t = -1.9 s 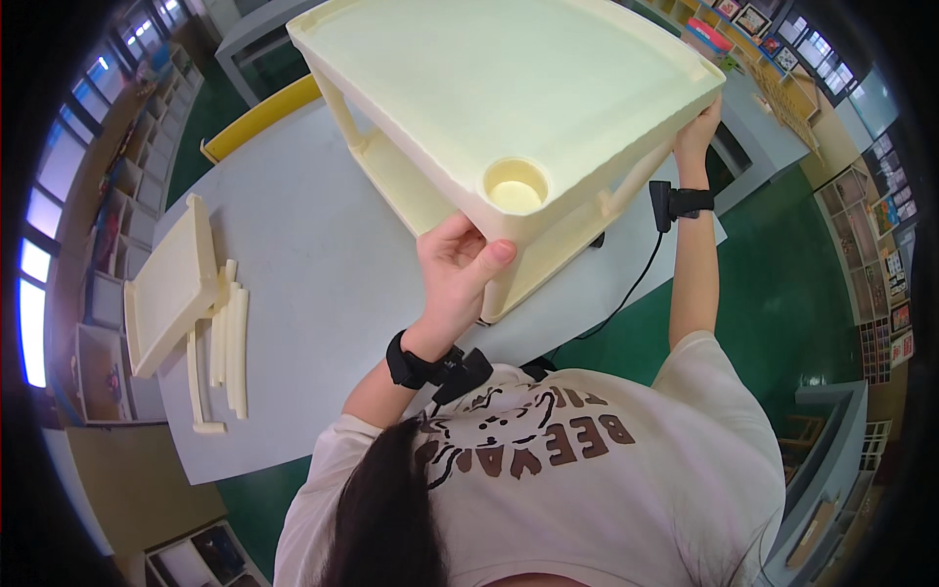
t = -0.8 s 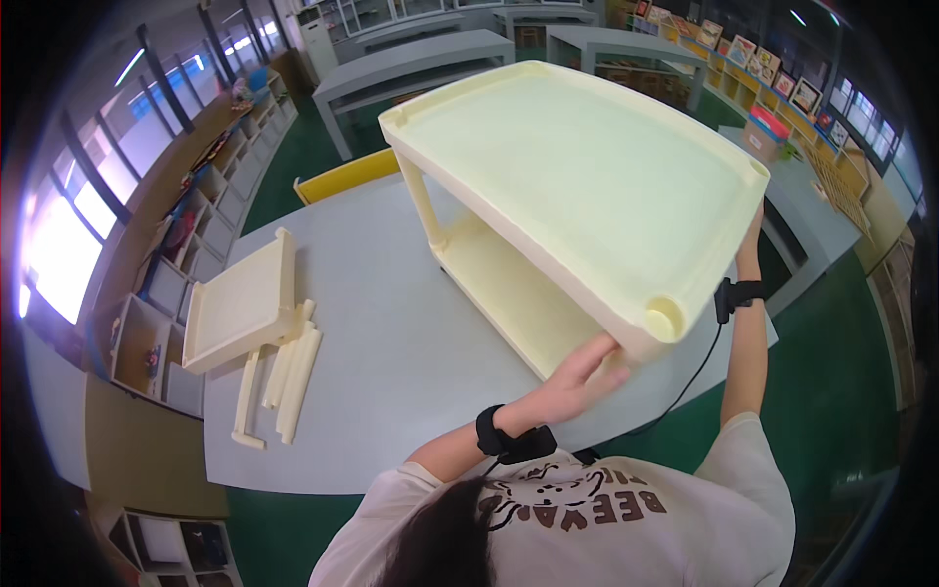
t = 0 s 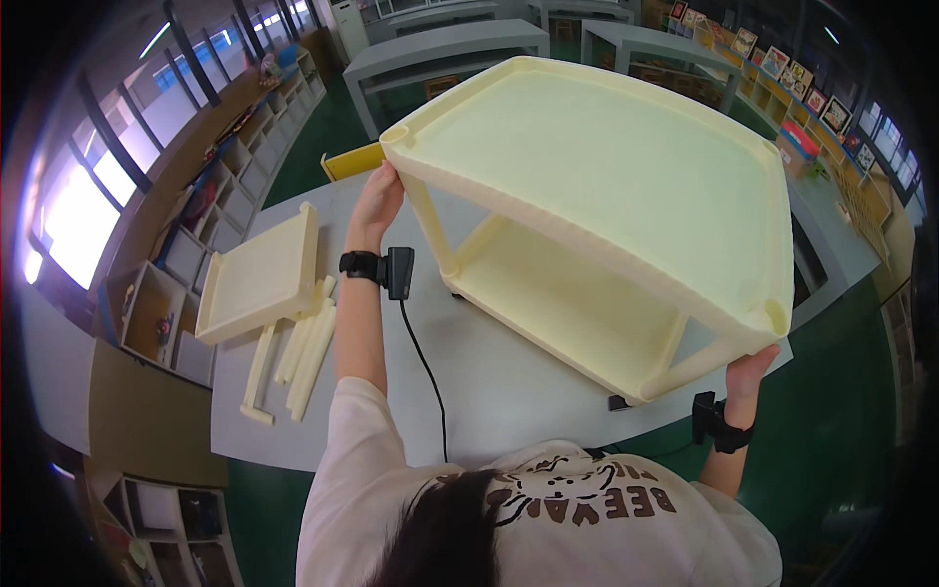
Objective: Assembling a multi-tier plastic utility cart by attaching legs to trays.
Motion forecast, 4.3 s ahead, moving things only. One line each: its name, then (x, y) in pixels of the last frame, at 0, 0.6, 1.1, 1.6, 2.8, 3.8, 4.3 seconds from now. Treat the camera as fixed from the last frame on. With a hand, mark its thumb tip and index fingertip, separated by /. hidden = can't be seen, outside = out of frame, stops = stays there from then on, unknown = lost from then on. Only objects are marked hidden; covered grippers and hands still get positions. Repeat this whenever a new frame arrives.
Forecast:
left hand: (384, 157)/(404, 144) (375, 225)/(393, 197) (378, 234)/(400, 216) (367, 257)/(379, 229) (367, 225)/(393, 204) (364, 227)/(391, 204) (373, 228)/(382, 196)
right hand: (775, 347)/(780, 284) (815, 310)/(788, 275) (818, 281)/(804, 235) stops

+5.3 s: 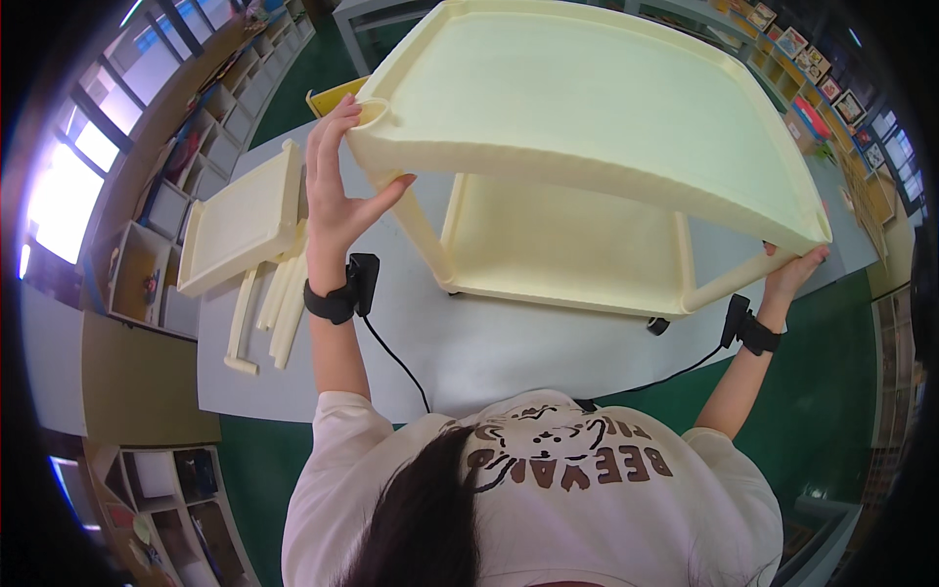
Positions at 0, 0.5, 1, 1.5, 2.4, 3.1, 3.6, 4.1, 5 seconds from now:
cream two-tier plastic cart: (580, 154) (577, 155) (576, 154) (553, 140) (582, 138) (631, 130) (572, 134) (517, 148) (506, 134)
left hand: (403, 165)/(358, 104) (411, 152)/(353, 112) (417, 169)/(360, 136) (423, 174)/(379, 144) (399, 191)/(332, 175) (352, 102)/(337, 59) (496, 241)/(518, 162) (375, 231)/(350, 183) (278, 165)/(274, 125)
right hand: (829, 249)/(814, 200) (822, 250)/(820, 201) (807, 244)/(817, 202) (814, 243)/(844, 235) (809, 248)/(820, 228) (660, 283)/(696, 220) (709, 136)/(723, 96) (669, 165)/(691, 125) (593, 310)/(583, 284)

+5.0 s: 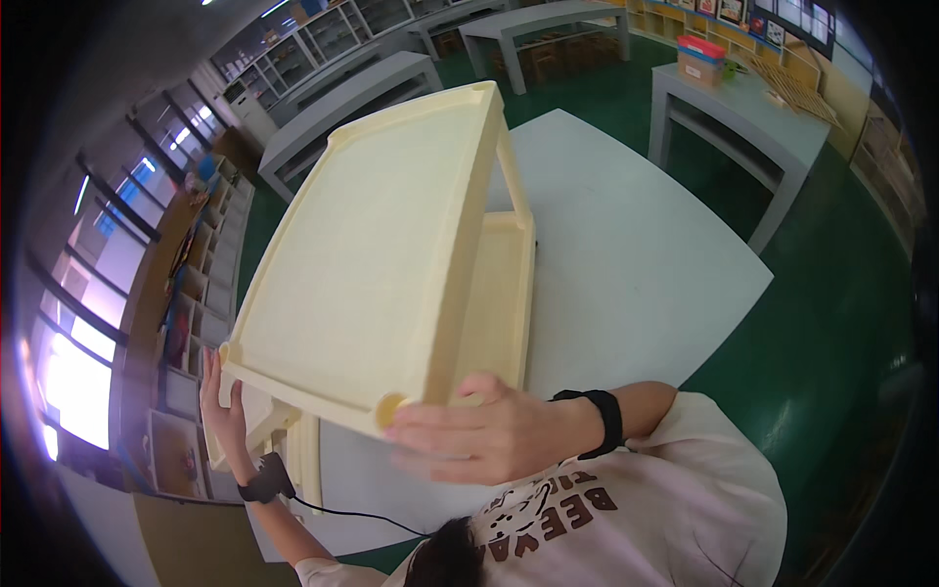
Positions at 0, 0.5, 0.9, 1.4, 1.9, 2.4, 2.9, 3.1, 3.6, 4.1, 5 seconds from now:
cream two-tier plastic cart: (396, 271) (446, 289) (437, 297) (442, 308) (429, 290) (414, 327) (422, 306) (430, 298) (395, 293) (411, 287) (431, 287)
left hand: (232, 376)/(216, 348) (278, 466)/(290, 381) (298, 466)/(309, 442) (270, 456)/(279, 422) (261, 366)/(248, 332) (352, 401)/(295, 359) (332, 428)/(306, 385) (295, 407)/(283, 366) (303, 391)/(289, 362) (300, 351)/(284, 337) (359, 456)/(356, 447)
right hand: (443, 449)/(412, 440) (582, 118)/(572, 107) (618, 149)/(604, 149) (630, 143)/(611, 141) (535, 279)/(527, 210) (451, 459)/(466, 427) (590, 347)/(599, 303) (595, 300)/(595, 287) (659, 242)/(644, 240) (551, 413)/(549, 381) (607, 312)/(613, 305)

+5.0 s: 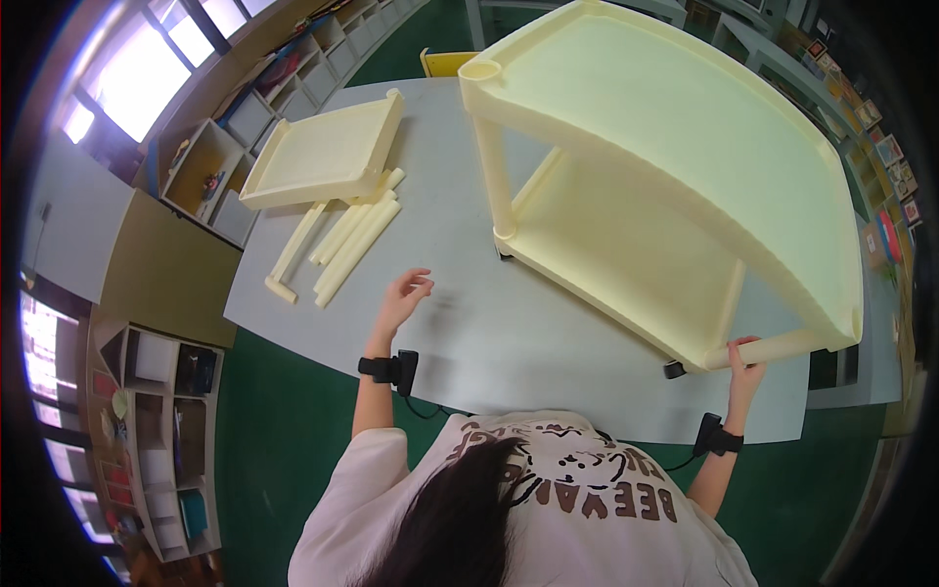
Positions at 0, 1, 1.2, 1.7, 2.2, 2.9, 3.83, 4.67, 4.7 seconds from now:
cream two-tier plastic cart: (653, 198) (663, 189) (664, 181) stops
cream plastic leg tube: (358, 252) (358, 252) (358, 252) (371, 238) (339, 222) (345, 95) (728, 264) (898, 241) (899, 244)
left hand: (429, 281)/(430, 270) (376, 262)/(377, 247) (366, 245)/(357, 228) (366, 281)/(353, 271) (352, 270)/(338, 261) (364, 216)/(348, 213) (513, 340)/(545, 224) (494, 118)/(490, 86) (492, 116)/(486, 86)
right hand: (731, 342)/(738, 341) (759, 333)/(769, 325) (765, 346)/(775, 337) (766, 380)/(775, 373) (760, 375)/(764, 370) (780, 357)/(786, 351) (697, 251)/(701, 245) unknown

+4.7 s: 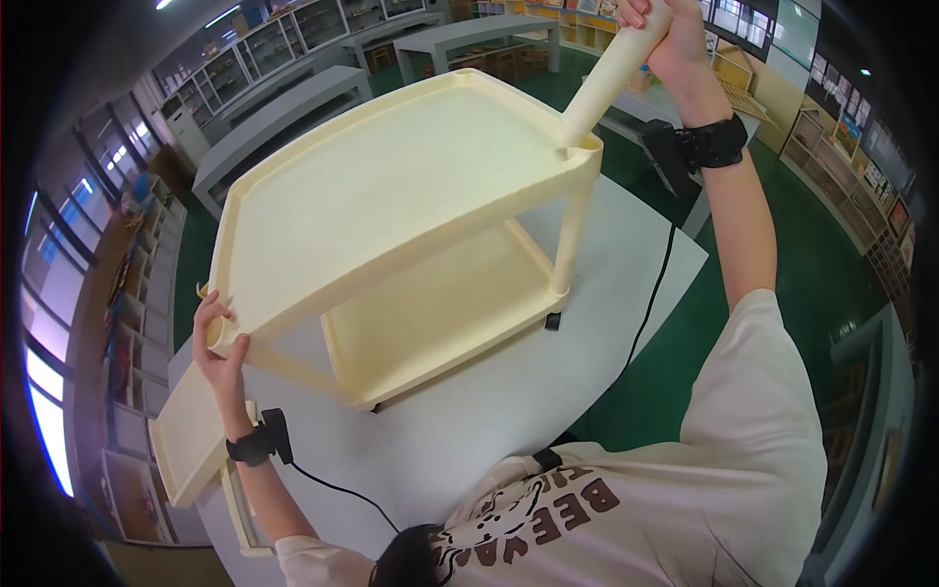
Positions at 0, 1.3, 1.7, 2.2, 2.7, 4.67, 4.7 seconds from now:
cream plastic leg tube: (622, 59) (615, 57) (601, 56) (593, 51) (584, 56) (582, 49) (584, 48)
left hand: (247, 327)/(229, 308) (221, 327)/(214, 315) (215, 331)/(210, 317) (215, 339)/(210, 324) (210, 346)/(203, 326) (215, 352)/(205, 333) (214, 353)/(204, 334)

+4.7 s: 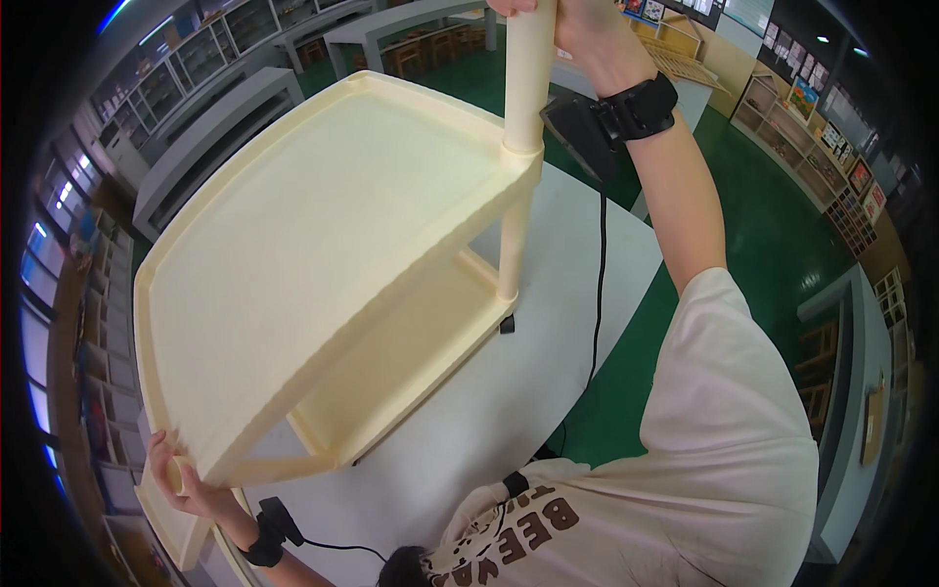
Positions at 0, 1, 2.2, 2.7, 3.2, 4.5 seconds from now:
cream two-tier plastic cart: (345, 279) (349, 277) (341, 295) (326, 297) (326, 297) (307, 322)
cream plastic leg tube: (531, 44) (603, 72) (508, 64) (502, 34) outside outside
cream plastic leg tube: hidden hidden (258, 552) (258, 552) (263, 527) (191, 518)
left hand: (182, 461)/(166, 441) (175, 452)/(166, 435) (224, 483)/(200, 468) (255, 510)/(223, 510) (284, 568)/(276, 571) (259, 569)/(240, 571)

